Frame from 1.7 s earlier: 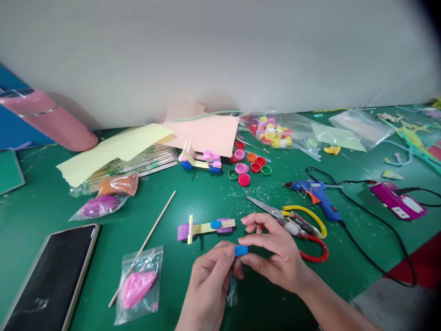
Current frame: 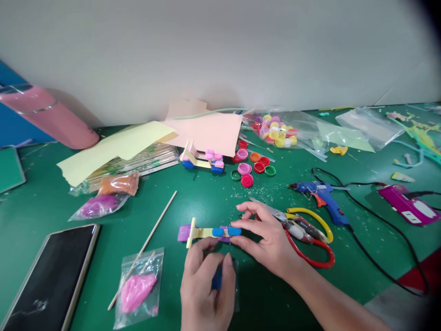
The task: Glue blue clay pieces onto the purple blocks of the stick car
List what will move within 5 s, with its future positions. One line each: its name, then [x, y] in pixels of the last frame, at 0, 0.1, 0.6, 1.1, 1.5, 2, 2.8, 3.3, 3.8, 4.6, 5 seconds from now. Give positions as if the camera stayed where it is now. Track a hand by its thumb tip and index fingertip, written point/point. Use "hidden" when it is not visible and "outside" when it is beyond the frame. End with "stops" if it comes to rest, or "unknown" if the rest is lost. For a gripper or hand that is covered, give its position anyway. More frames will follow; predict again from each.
left hand: [225, 262]/[231, 267] [226, 260]/[230, 266] [227, 258]/[229, 262] [227, 257]/[229, 260] [229, 258]/[230, 260] [235, 266]/[239, 246] [236, 261]/[236, 234] [234, 262]/[236, 238] [235, 262]/[238, 240] [234, 263]/[235, 243] [233, 264]/[231, 241]
right hand: [235, 238]/[231, 226] [234, 239]/[230, 228] [232, 239]/[228, 228] [233, 238]/[228, 227] [236, 246]/[233, 224] [236, 244]/[232, 227] [240, 244]/[232, 223] [238, 228]/[234, 231] [237, 228]/[236, 234] [242, 220]/[235, 227] [230, 230]/[230, 231]

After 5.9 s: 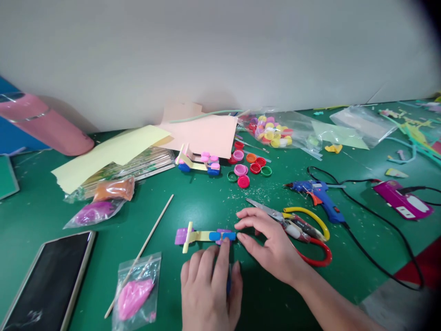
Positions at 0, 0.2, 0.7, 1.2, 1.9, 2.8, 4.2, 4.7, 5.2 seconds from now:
left hand: [230, 265]/[230, 241] [231, 264]/[231, 237] [231, 264]/[230, 237] [231, 263]/[230, 236] [231, 263]/[235, 242] [230, 265]/[229, 248] [229, 262]/[227, 237] [231, 269]/[234, 251] [214, 293]/[220, 290]
right hand: [243, 235]/[235, 231] [242, 245]/[233, 239] [239, 242]/[229, 240] [243, 242]/[236, 235] [236, 232]/[236, 237] [235, 242]/[228, 234] [234, 245]/[228, 234] [234, 253]/[231, 222] [232, 253]/[228, 233]

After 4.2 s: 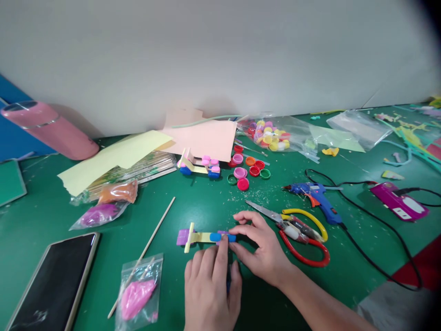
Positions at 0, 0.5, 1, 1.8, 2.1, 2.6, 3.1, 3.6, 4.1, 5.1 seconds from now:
left hand: [230, 262]/[228, 238] [232, 269]/[234, 250] [215, 289]/[221, 287] [223, 270]/[225, 249] [219, 270]/[221, 248] [219, 271]/[221, 249] [219, 271]/[222, 249] [219, 269]/[222, 249] [225, 268]/[232, 240] [226, 267]/[233, 239]
right hand: [234, 245]/[228, 234] [234, 253]/[231, 223] [232, 254]/[229, 233] [228, 248]/[224, 237] [230, 250]/[224, 236] [230, 248]/[223, 236] [229, 249]/[223, 237] [229, 251]/[222, 235] [229, 248]/[225, 228] [230, 249]/[224, 232]

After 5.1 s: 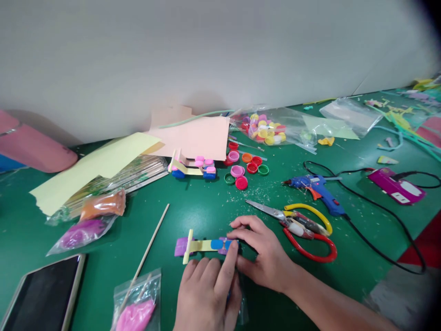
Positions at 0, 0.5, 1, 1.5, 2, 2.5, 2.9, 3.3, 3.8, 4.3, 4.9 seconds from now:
left hand: [231, 276]/[237, 245] [234, 276]/[239, 245] [238, 279]/[233, 243] [228, 288]/[233, 277] [236, 288]/[235, 265] [245, 280]/[232, 241] [243, 278]/[232, 240] [242, 279]/[229, 241] stops
right hand: [234, 256]/[226, 238] [237, 257]/[226, 238] [233, 257]/[226, 239] [230, 258]/[225, 239] [239, 246]/[231, 225] [241, 232]/[230, 232] [240, 232]/[230, 232] [241, 232]/[231, 232] [256, 255]/[243, 233] [253, 262]/[240, 237] [251, 260]/[238, 237]

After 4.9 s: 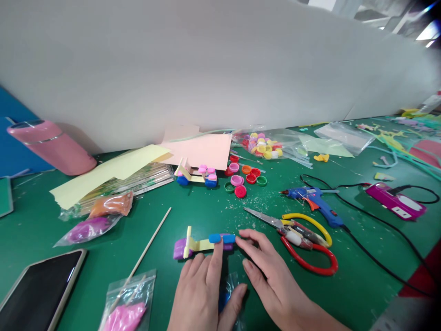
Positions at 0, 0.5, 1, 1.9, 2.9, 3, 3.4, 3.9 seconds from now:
right hand: [247, 264]/[235, 240] [248, 263]/[237, 237] [247, 262]/[235, 239] [248, 261]/[236, 240] [228, 246]/[221, 234] [228, 246]/[221, 234] [228, 248]/[221, 234] [229, 246]/[219, 237]

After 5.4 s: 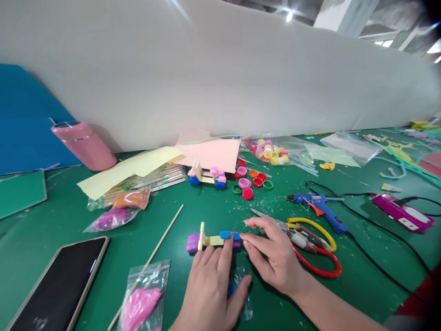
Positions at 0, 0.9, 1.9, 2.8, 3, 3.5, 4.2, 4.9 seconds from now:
small blue clay piece: [236, 236] [239, 237] [236, 234] [238, 234] [238, 234] [238, 234] [241, 229] [240, 226]
left hand: [244, 275]/[236, 237] [245, 277]/[236, 240] [245, 278]/[235, 242] [242, 277]/[234, 242] [238, 278]/[238, 261] [206, 281]/[210, 278] [197, 278]/[202, 268] [201, 266]/[193, 241]
right hand: [251, 244]/[239, 236] [251, 242]/[240, 234] [244, 250]/[232, 237] [266, 224]/[260, 208] [281, 210]/[272, 200] [243, 250]/[245, 207] [240, 241]/[236, 208] [257, 235]/[251, 205]

